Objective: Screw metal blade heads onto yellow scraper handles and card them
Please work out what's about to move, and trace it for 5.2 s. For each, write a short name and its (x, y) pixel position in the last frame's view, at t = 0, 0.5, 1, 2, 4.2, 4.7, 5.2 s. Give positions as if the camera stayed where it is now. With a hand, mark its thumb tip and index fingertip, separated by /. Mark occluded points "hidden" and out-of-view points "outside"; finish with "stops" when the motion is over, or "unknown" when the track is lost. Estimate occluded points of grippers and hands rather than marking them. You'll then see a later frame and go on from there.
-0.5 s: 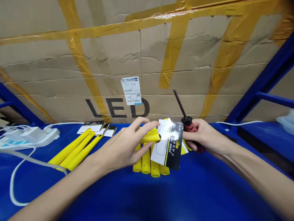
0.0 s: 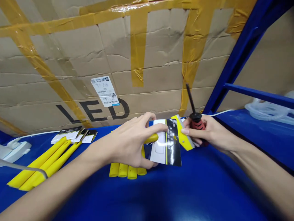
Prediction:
red and black screwdriver: (196, 118) (233, 104) (226, 105) (186, 135) hidden (189, 132) (192, 133)
yellow scraper with metal blade: (168, 136) (189, 112) (188, 109) (129, 153) (136, 165) stops
black and white card sleeve: (166, 142) (147, 122) (193, 125) (186, 125) stops
left hand: (154, 164)/(166, 131) (152, 137)/(146, 119) (196, 138)/(185, 126) (147, 142)/(139, 126) (155, 145)/(140, 127) (158, 147)/(143, 129) (158, 146)/(145, 128)
right hand: (179, 132)/(185, 133) (208, 113)/(213, 113) (205, 110)/(210, 112) (191, 134)/(188, 131) unknown

